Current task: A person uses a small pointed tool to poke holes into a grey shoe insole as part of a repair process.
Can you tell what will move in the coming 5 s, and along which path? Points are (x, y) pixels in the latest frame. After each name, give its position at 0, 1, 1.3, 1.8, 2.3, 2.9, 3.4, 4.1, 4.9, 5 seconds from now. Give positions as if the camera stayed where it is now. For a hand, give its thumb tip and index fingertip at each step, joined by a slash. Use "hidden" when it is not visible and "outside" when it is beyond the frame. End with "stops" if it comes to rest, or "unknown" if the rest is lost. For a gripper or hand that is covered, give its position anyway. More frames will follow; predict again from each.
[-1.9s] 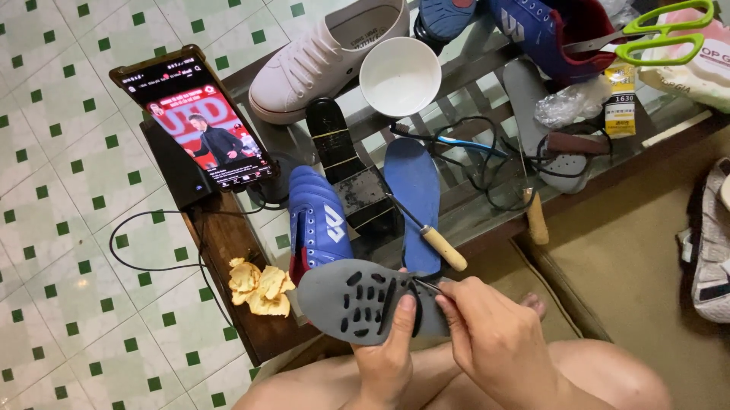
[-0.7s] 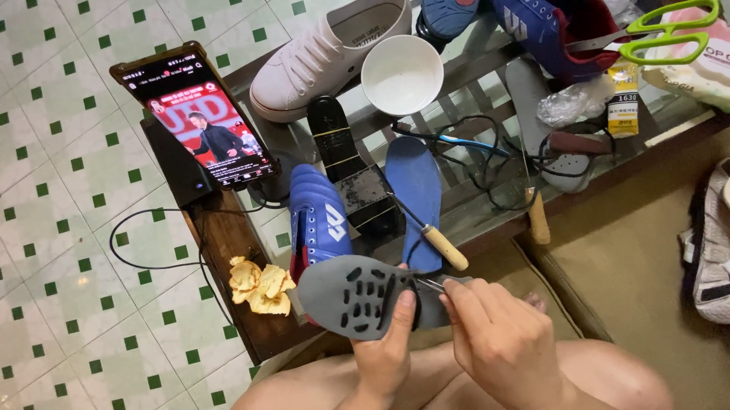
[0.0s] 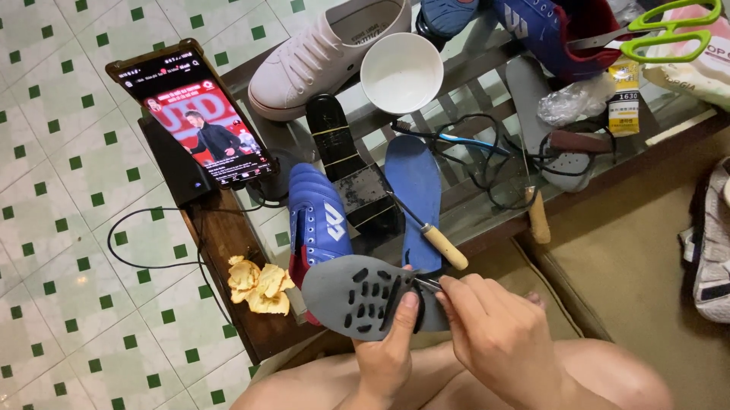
grey insole with cut-out slots: (382, 298) (379, 292) (379, 291) (379, 288) (379, 285) stops
small pointed metal tool: (431, 285) (427, 283) (424, 281) (423, 279) (422, 277) stops
right hand: (450, 296)/(447, 279) (442, 292)/(440, 279) (439, 293)/(438, 280) (437, 294)/(436, 280) (436, 295)/(434, 281) (434, 293)/(437, 283) stops

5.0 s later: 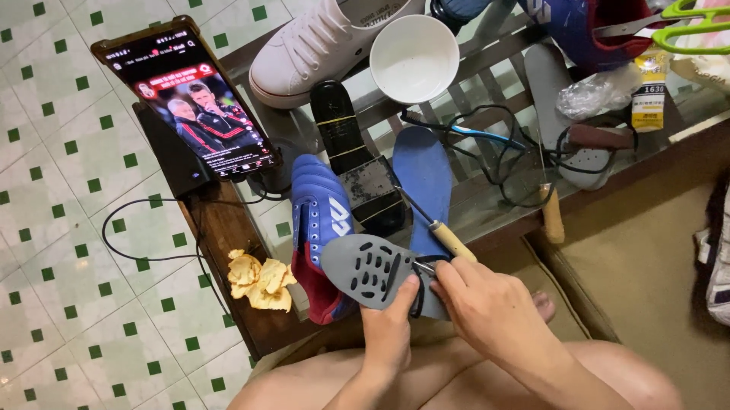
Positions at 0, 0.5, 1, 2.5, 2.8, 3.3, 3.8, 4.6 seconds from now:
grey insole with cut-out slots: (384, 274) (386, 274) (385, 274) (385, 271) (383, 272) (381, 282) (384, 286) (390, 288)
small pointed metal tool: (427, 269) (427, 267) (427, 266) (424, 260) (425, 258) (445, 272) stops
left hand: (409, 285)/(395, 266) (410, 284)/(397, 265) (410, 283)/(395, 264) (411, 282)/(395, 262) (409, 285)/(394, 262) (409, 295)/(390, 269) (413, 298)/(400, 277) (418, 300)/(404, 278)
right hand: (438, 285)/(445, 282) (438, 283)/(446, 279) (437, 282)/(445, 278) (432, 272)/(444, 272) (436, 270)/(440, 256) (461, 285)/(456, 266) stops

